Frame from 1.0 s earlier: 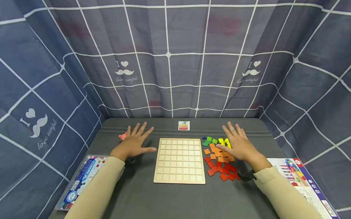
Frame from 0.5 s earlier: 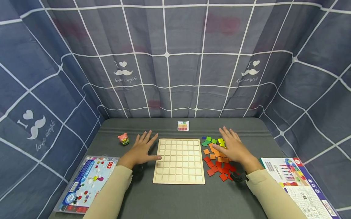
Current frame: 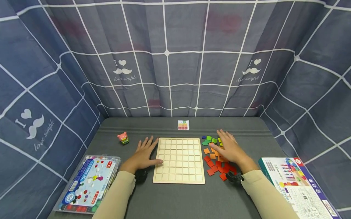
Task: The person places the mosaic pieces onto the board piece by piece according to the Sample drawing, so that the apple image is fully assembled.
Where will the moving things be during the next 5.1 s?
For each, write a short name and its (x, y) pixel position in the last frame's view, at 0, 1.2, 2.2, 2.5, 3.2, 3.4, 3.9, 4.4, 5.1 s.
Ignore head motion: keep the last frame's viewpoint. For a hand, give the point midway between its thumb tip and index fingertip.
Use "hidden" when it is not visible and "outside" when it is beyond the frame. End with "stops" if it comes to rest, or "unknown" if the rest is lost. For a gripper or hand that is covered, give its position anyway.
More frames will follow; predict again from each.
right hand: (214, 139) (209, 139) (202, 144) (202, 144) (202, 145) (202, 146) (202, 147) (201, 147) (197, 148)

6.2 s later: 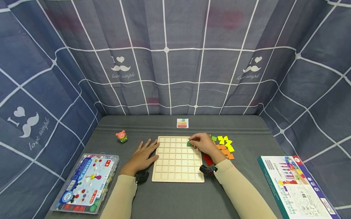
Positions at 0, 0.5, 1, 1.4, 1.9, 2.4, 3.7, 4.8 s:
dark green quarter-circle tile: (189, 144) (185, 142) (181, 140) stops
right hand: (188, 142) (184, 140) (180, 139) (178, 139) (177, 139) (177, 140) (179, 139) (200, 131)

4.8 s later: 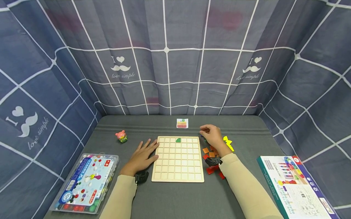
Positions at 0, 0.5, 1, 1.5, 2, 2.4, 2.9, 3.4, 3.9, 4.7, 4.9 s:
light green square tile: (208, 136) (208, 136) (208, 136) (208, 136) (208, 136) (208, 136) (208, 136) (207, 136) (200, 136) (191, 139) (189, 140)
right hand: (200, 131) (206, 132) (208, 135) (208, 137) (207, 137) (207, 137) (207, 136) (207, 137) (200, 138) (191, 141) (188, 141)

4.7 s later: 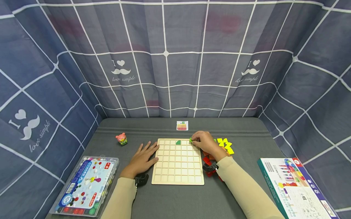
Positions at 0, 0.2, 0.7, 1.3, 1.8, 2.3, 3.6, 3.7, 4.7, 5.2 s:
light green square tile: (191, 141) (188, 142) (184, 142) stops
right hand: (190, 143) (188, 143) (183, 144) (182, 144) (182, 144) (182, 144) (199, 134) (202, 134) (213, 141) (213, 141)

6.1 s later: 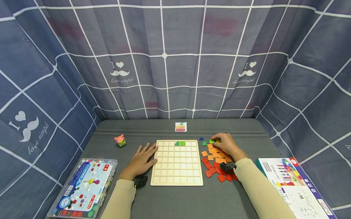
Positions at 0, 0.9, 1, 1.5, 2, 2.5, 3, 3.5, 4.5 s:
light green square tile: (212, 142) (207, 139) (206, 139) (199, 139) (190, 143) (183, 146) (178, 148) stops
right hand: (211, 142) (206, 140) (205, 140) (198, 140) (189, 144) (181, 147) (176, 149) stops

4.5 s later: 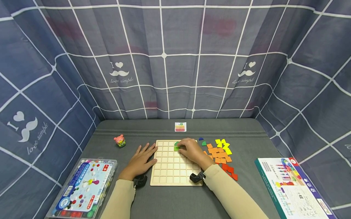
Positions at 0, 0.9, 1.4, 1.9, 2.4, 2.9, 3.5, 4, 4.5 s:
dark green quarter-circle tile: (204, 144) (204, 144) (205, 143) (204, 143) (201, 143) (192, 145) (183, 147) stops
right hand: (176, 149) (201, 146) (202, 145) (204, 145) (200, 145) (190, 144) (181, 146) stops

